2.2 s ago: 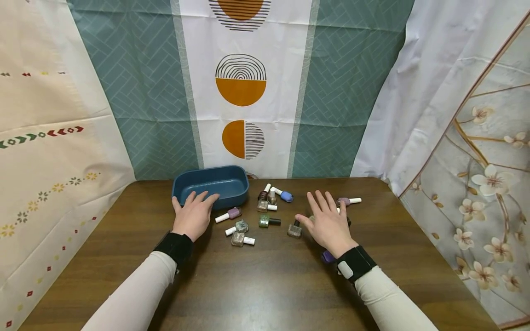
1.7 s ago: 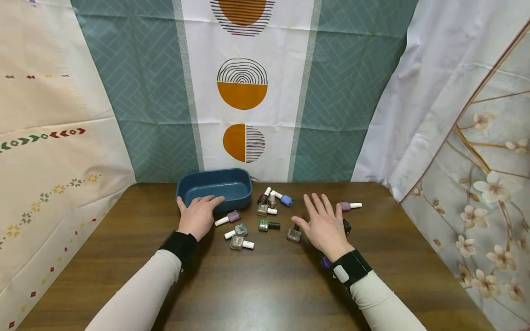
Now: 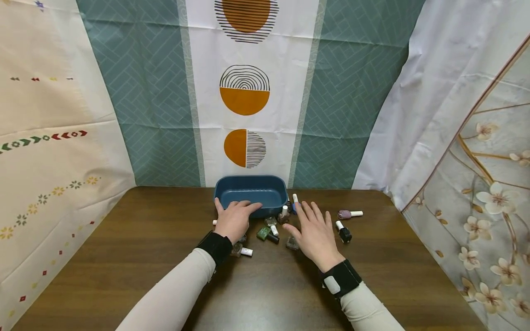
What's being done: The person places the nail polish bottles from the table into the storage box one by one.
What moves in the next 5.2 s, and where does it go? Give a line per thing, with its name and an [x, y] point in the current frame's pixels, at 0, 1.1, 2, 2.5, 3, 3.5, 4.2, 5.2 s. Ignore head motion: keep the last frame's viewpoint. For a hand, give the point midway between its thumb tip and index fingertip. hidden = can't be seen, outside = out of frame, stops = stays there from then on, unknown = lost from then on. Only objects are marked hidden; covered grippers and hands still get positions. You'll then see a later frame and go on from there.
mauve nail polish bottle with white cap: [230, 223] [230, 223] [230, 223] [229, 222] [230, 223] [231, 224] [234, 221] [248, 196]
left hand: [251, 211] [253, 206] [220, 223] [216, 224] [217, 227] [217, 228] [219, 227] [235, 201]
right hand: [288, 214] [270, 207] stops

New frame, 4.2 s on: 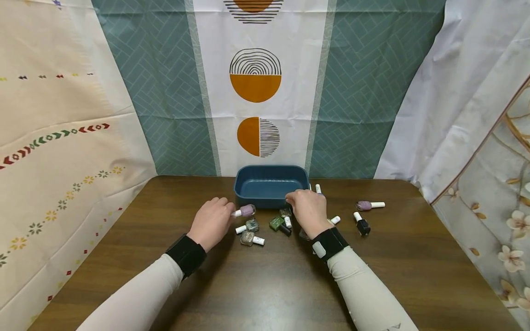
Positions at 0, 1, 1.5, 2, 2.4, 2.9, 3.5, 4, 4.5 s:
mauve nail polish bottle with white cap: [245, 211] [260, 186] [261, 187] [261, 189] [261, 191] stops
left hand: [230, 216] [247, 191] [248, 191] [248, 194] [248, 194] [247, 194] [249, 196] [248, 193] [253, 184]

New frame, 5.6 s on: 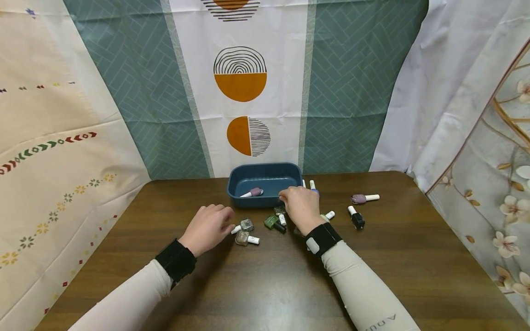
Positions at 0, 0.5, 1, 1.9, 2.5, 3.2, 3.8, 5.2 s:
silver-green glitter nail polish bottle: [244, 225] [244, 226] [244, 226] [245, 226] [243, 220] [244, 206] [248, 198] [246, 184]
left hand: [230, 225] [230, 233] [230, 235] [231, 234] [228, 227] [230, 214] [234, 206] [233, 191]

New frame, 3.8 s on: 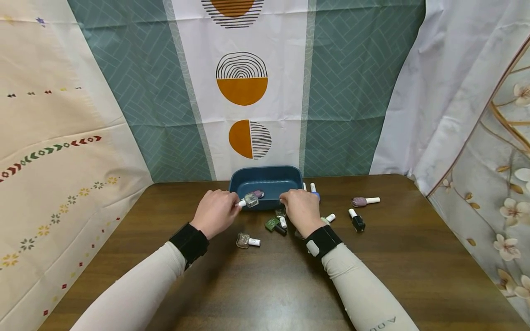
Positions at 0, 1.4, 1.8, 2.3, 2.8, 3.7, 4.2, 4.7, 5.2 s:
silver-green glitter nail polish bottle: [249, 200] [247, 187] [247, 186] [248, 186] [249, 190] [249, 191] stops
left hand: [235, 208] [235, 193] [235, 191] [235, 192] [237, 192] [238, 193] [237, 189] [238, 191] [235, 197]

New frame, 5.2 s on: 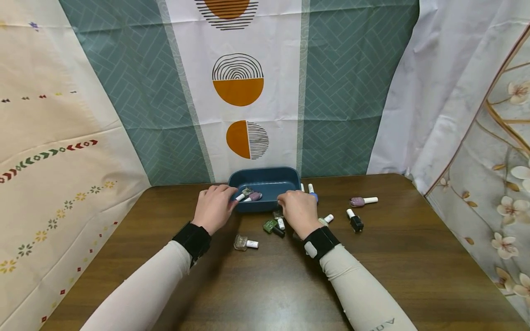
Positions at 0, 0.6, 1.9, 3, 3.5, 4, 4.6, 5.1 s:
rose-gold glitter nail polish bottle: [245, 243] [245, 243] [245, 242] [245, 242] [244, 237] [245, 223] [244, 206] [242, 202]
left hand: [234, 197] [238, 214] [244, 242] [242, 245] [241, 241] [241, 228] [239, 213] [237, 208]

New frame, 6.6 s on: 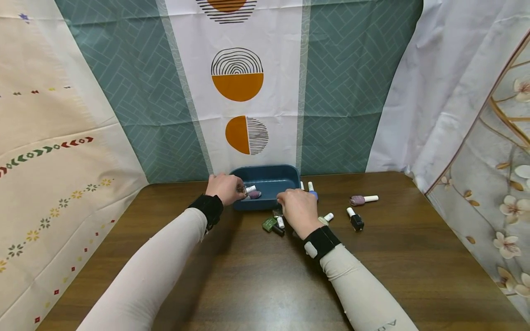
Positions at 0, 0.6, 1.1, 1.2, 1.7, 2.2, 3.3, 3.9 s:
left hand: [242, 195] [242, 196] [241, 197] [240, 197] [243, 195] [247, 186] [245, 198] [242, 200]

